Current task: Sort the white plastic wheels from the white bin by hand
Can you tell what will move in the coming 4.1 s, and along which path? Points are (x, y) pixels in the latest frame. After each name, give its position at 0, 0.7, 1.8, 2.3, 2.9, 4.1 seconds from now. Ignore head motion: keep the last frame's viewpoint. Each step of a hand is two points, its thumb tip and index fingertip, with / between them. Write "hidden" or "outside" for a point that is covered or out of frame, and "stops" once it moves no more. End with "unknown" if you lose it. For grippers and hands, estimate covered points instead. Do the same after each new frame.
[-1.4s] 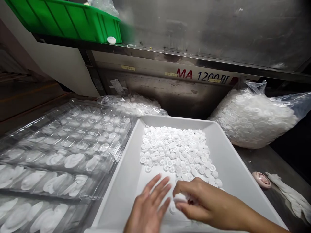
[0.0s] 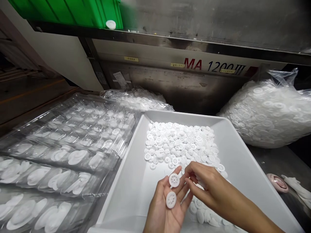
left hand: (172, 174)/(178, 169) (172, 175)/(180, 169) (171, 176)/(179, 169) (168, 178)/(178, 167) (166, 176)/(177, 168) (175, 177)/(184, 170)
right hand: (189, 180)/(189, 185) (187, 180)/(191, 185) (179, 190)/(180, 187) (181, 206)/(174, 205) (182, 208)/(174, 206) (174, 191)/(164, 172)

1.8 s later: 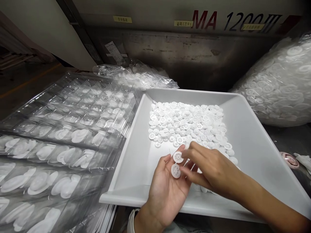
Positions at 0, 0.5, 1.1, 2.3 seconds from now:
right hand: (183, 165)/(184, 163) (184, 180)/(178, 179) (186, 181)/(177, 179) (177, 167)/(167, 149)

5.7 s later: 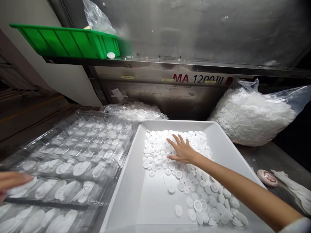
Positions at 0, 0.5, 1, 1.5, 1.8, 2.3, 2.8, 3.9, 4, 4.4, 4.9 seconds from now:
handful of white plastic wheels: hidden (167, 152) (178, 163) (163, 190) (157, 193) (139, 196) (157, 197) (161, 195) stops
right hand: (172, 154)/(169, 145) (164, 154)/(164, 148) (167, 168)/(165, 161) (155, 212)/(153, 195) (171, 184)/(165, 162) (170, 193)/(159, 184) (167, 179)/(159, 169) (171, 180)/(166, 159) (171, 179)/(168, 156) (173, 179)/(172, 147) (177, 189)/(173, 188)

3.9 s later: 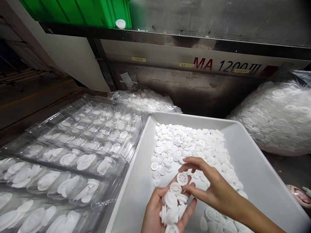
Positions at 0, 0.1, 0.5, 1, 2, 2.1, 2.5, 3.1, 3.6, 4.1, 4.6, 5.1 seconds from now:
handful of white plastic wheels: (174, 204) (174, 204) (174, 203) (171, 202) (169, 204) (169, 204) (169, 206) (169, 206) (172, 209) (175, 212) (173, 209) (170, 207)
left hand: (173, 182)/(176, 176) (173, 184)/(176, 178) (172, 187)/(175, 179) (170, 189)/(176, 175) (166, 184)/(172, 172) (165, 184)/(172, 172) (166, 184)/(172, 176) (166, 183)/(172, 176) (166, 185)/(176, 172) (172, 186)/(177, 173) (169, 186)/(171, 174) (166, 184)/(169, 174)
right hand: (187, 188)/(183, 163) (187, 187)/(185, 159) (190, 188)/(191, 149) (198, 206)/(193, 205) (197, 194)/(194, 200) (197, 193)/(191, 197) (194, 189)/(189, 191) (191, 192)/(182, 177) (205, 172)/(199, 172) (184, 189)/(184, 190) (188, 171)/(190, 179) (205, 212)/(198, 206)

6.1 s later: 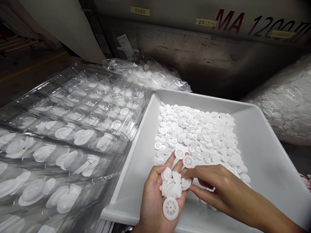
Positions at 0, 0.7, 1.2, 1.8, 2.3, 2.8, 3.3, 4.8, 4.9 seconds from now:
handful of white plastic wheels: (173, 184) (182, 191) (178, 185) (176, 182) (175, 181) (175, 181) (182, 184) (177, 184) (177, 184)
white plastic wheel: hidden (195, 213) hidden hidden hidden (198, 158) (171, 190) hidden hidden
left hand: (170, 163)/(173, 153) (182, 165)/(187, 154) (176, 164)/(181, 151) (170, 163)/(175, 153) (168, 166)/(170, 154) (168, 162)/(171, 151) (178, 165)/(186, 157) (169, 165)/(179, 152) (169, 166)/(178, 153)
right hand: (192, 189)/(190, 190) (192, 170)/(187, 165) (196, 204)/(187, 189) (203, 185)/(215, 188) (195, 197)/(190, 201) (202, 166)/(200, 158) (191, 204)/(178, 199) outside/(192, 192) (207, 232)/(192, 192)

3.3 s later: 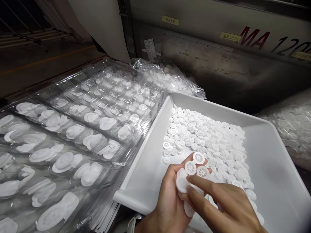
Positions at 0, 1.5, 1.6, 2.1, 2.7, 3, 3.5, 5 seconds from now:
handful of white plastic wheels: (191, 182) (185, 182) (185, 182) (185, 182) (185, 182) (184, 181) (185, 181) (181, 178)
left hand: (189, 164)/(198, 157) (179, 163)/(189, 153) (179, 163)/(188, 153) (180, 163)/(188, 151) (182, 163)/(191, 151) (180, 164)/(187, 152) (183, 164)/(189, 152) (181, 166)/(185, 152)
right hand: (203, 199)/(188, 194) (216, 232)/(201, 191) (216, 229)/(201, 191) (213, 189)/(200, 182) (211, 193)/(203, 184) (208, 192)/(199, 175) (209, 183)/(199, 166) (205, 204)/(199, 183)

